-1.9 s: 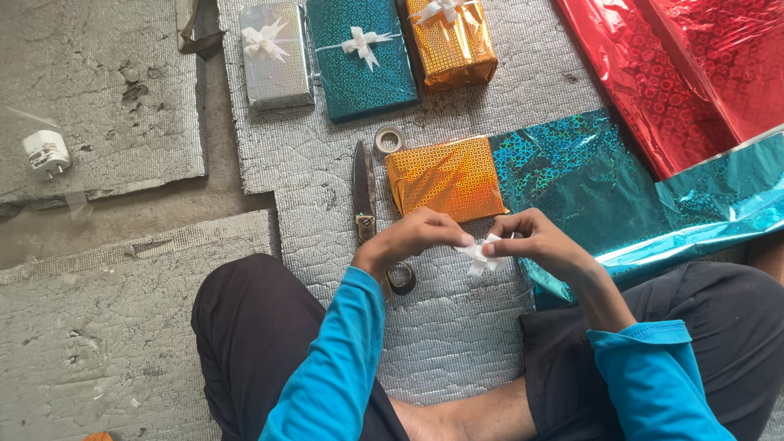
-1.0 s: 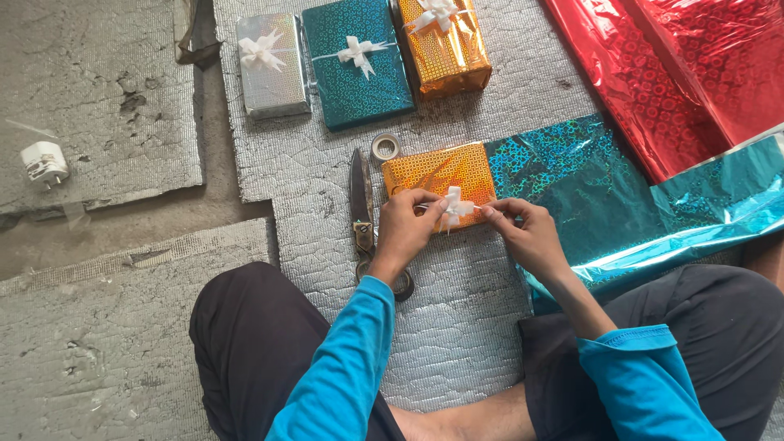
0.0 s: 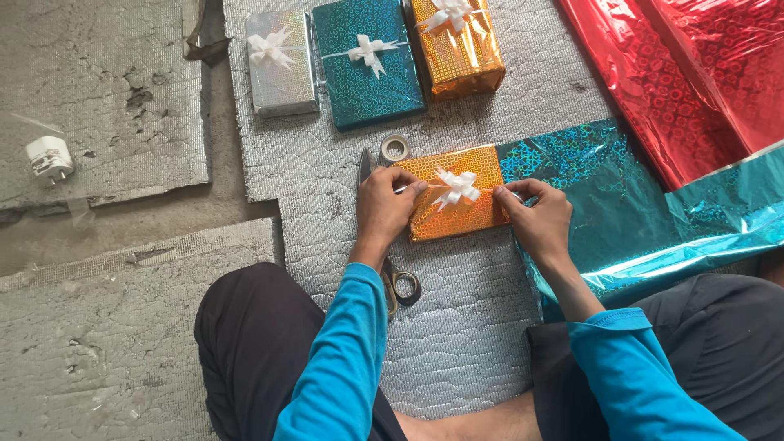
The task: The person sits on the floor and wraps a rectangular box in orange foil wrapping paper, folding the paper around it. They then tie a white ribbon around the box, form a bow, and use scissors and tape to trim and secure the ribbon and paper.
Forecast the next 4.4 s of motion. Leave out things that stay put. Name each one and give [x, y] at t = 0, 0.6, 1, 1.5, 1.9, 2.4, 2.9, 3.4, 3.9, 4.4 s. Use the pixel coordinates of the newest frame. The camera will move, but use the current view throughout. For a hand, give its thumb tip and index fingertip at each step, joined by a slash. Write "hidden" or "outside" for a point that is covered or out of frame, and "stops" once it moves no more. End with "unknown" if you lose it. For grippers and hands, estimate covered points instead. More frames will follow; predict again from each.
left hand: [424, 185]/[414, 184] [423, 182]/[409, 189] [422, 179]/[403, 188] [407, 180]/[398, 183] [403, 176]/[393, 181] [396, 178]/[393, 181] [396, 176]/[394, 172] [402, 189]/[412, 181] [407, 206]/[411, 182] [410, 199]/[412, 182]
right hand: [499, 189]/[506, 187] [503, 190]/[511, 194] [501, 187]/[509, 189] [505, 188]/[508, 194] [504, 187]/[507, 194] [511, 186]/[506, 189] [511, 185]/[511, 187] [515, 184]/[516, 183] [491, 197]/[481, 175] [429, 216]/[424, 180]

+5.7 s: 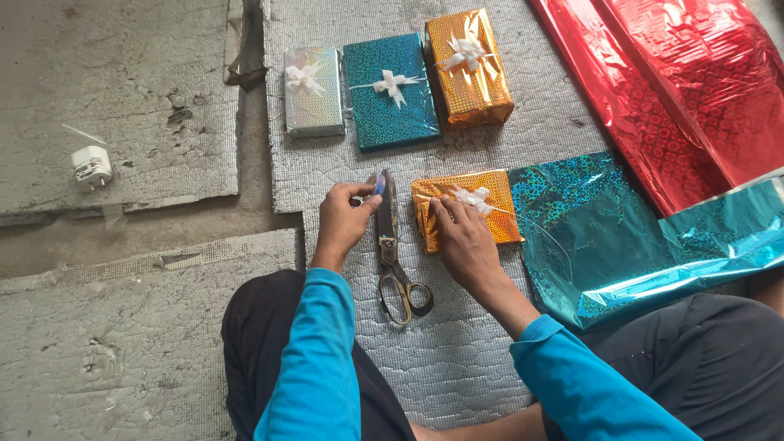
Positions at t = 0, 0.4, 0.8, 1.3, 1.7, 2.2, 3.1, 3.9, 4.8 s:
white ribbon bow: [474, 200] [477, 202] [474, 207] [474, 207] [479, 204] [476, 205] [471, 222] [465, 219] [456, 212]
small tape roll: [377, 186] [393, 206] [392, 209] [376, 220] [365, 229] stops
left hand: [380, 197]/[373, 190] [397, 215]/[387, 214] [394, 216]/[386, 212] [387, 217]/[377, 204] [424, 201]/[427, 193] [422, 192]/[421, 190] [453, 237]/[480, 204] [454, 224]/[456, 213] [459, 235]/[441, 183]
right hand: [446, 229]/[437, 196] [443, 227]/[441, 203] [443, 235]/[437, 224] [504, 247]/[505, 233] [520, 225]/[523, 213] [524, 235]/[528, 233] [508, 235]/[506, 227] [477, 235]/[476, 226] [466, 230]/[469, 215]

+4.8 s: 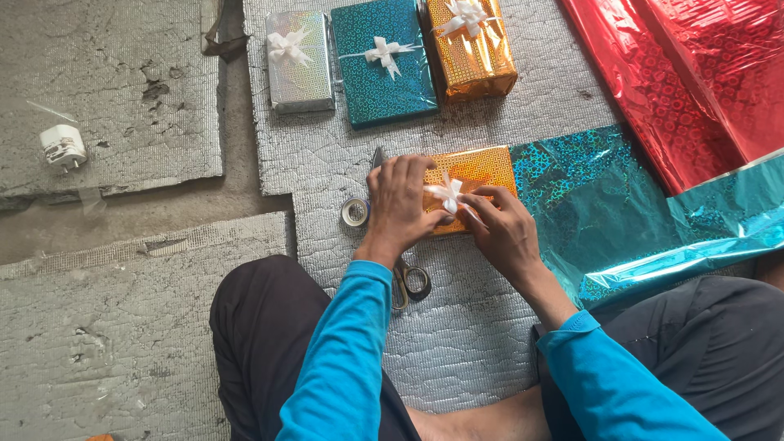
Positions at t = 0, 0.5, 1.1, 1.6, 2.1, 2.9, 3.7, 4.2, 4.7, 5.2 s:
orange foil-wrapped box: [467, 184] [467, 184] [467, 184] [467, 184] [467, 184] [467, 184] [467, 184] [460, 212] stops
white ribbon bow: [450, 195] [450, 198] [447, 197] [452, 193] [465, 189] [466, 192] [449, 187] [465, 210] [459, 216] [460, 220]
left hand: [453, 219]/[433, 163] [446, 196]/[436, 190] [437, 190]/[429, 179] [439, 188]/[441, 184] [452, 187]/[448, 185] [457, 193]/[452, 188] [435, 206]/[424, 203] [448, 242]/[443, 246] [438, 256]/[433, 260] [437, 257]/[426, 251]
right hand: [459, 213]/[463, 198] [461, 215]/[460, 198] [457, 212]/[456, 195] [462, 203]/[466, 191] [480, 170]/[474, 176] [473, 139]/[481, 139] [461, 144]/[470, 142] [476, 169]/[484, 167] [471, 175]/[479, 172] [471, 167]/[477, 178]

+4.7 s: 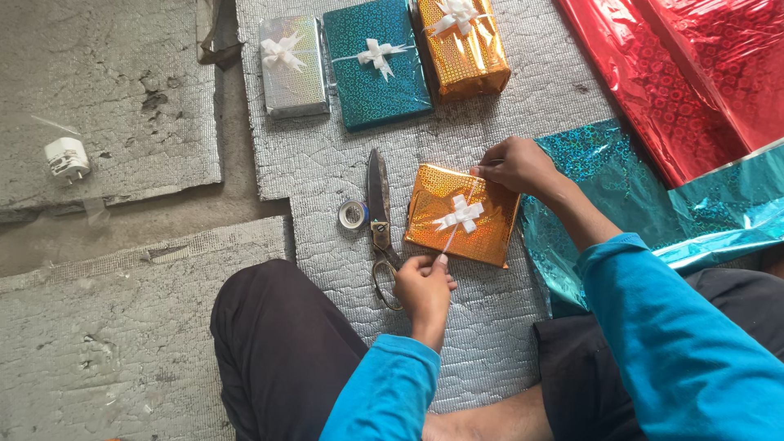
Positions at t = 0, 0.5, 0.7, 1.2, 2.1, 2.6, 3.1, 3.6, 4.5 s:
orange foil-wrapped box: [462, 214] [463, 216] [463, 214] [475, 199] [493, 229] stops
white ribbon bow: [463, 214] [464, 218] [466, 216] [486, 224] [525, 239] [490, 218] stops
left hand: [443, 255]/[438, 259] [443, 256]/[432, 251] [442, 256]/[429, 245] [424, 237]/[425, 212] [432, 248]/[416, 247] [492, 232]/[484, 215] [486, 217]/[484, 210] stops
right hand: [474, 172]/[484, 169] [474, 165]/[481, 176] [480, 160]/[485, 170] [524, 139]/[523, 147] [523, 249]/[518, 238] [500, 222]/[499, 215] [491, 218]/[491, 197] [491, 214]/[493, 208] [493, 222]/[498, 216]

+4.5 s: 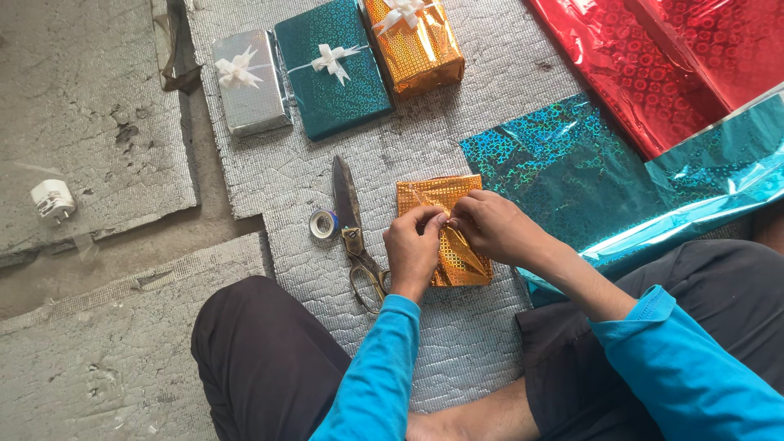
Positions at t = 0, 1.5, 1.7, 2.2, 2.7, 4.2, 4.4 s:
white ribbon bow: [446, 219] [450, 219] [448, 222] [452, 224] [447, 222] [462, 229] [457, 226]
left hand: [444, 214]/[440, 209] [450, 225]/[446, 215] [437, 229]/[448, 214] [449, 230]/[452, 221] [436, 216]/[433, 216] [456, 222]/[457, 218] [453, 221]/[456, 219]
right hand: [454, 224]/[461, 217] [456, 218]/[458, 214] [456, 219]/[459, 212] [461, 221]/[459, 214] [459, 225]/[464, 220] [459, 202]/[460, 196] [463, 220]/[459, 209]

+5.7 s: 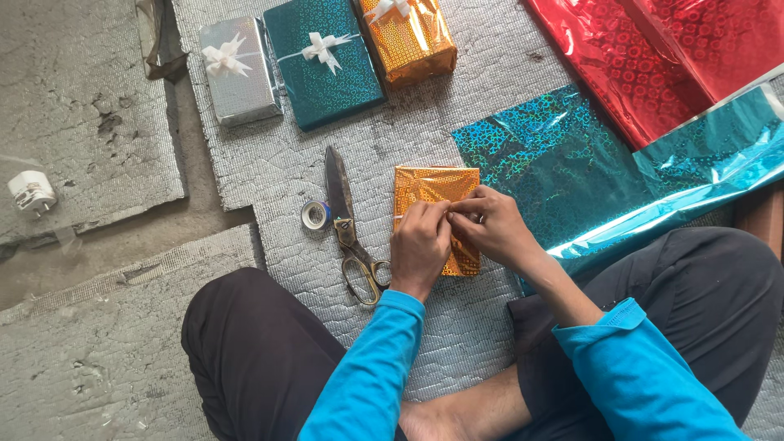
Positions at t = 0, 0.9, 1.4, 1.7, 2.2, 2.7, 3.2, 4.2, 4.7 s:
orange foil-wrapped box: [437, 220] [437, 220] [437, 220] [437, 220] [437, 219] [447, 180] [427, 197] [426, 193] [422, 190]
white ribbon bow: [447, 214] [445, 219] [444, 213] [444, 212] [437, 216] [444, 158] [435, 209] [432, 193] [430, 190]
left hand: [446, 214]/[446, 203] [447, 222]/[448, 214] [429, 212]/[428, 211] [427, 213]/[426, 212] [398, 219]/[392, 209] [396, 198]/[390, 184] [384, 216]/[375, 202] [397, 203]/[380, 204] [397, 208]/[383, 203]
right hand: [451, 215]/[452, 206] [453, 219]/[452, 210] [462, 214]/[460, 209] [465, 211]/[462, 205] [487, 195]/[476, 195] [532, 152]/[515, 151] [476, 201]/[489, 176] [475, 186]/[484, 191] [457, 195]/[465, 182]

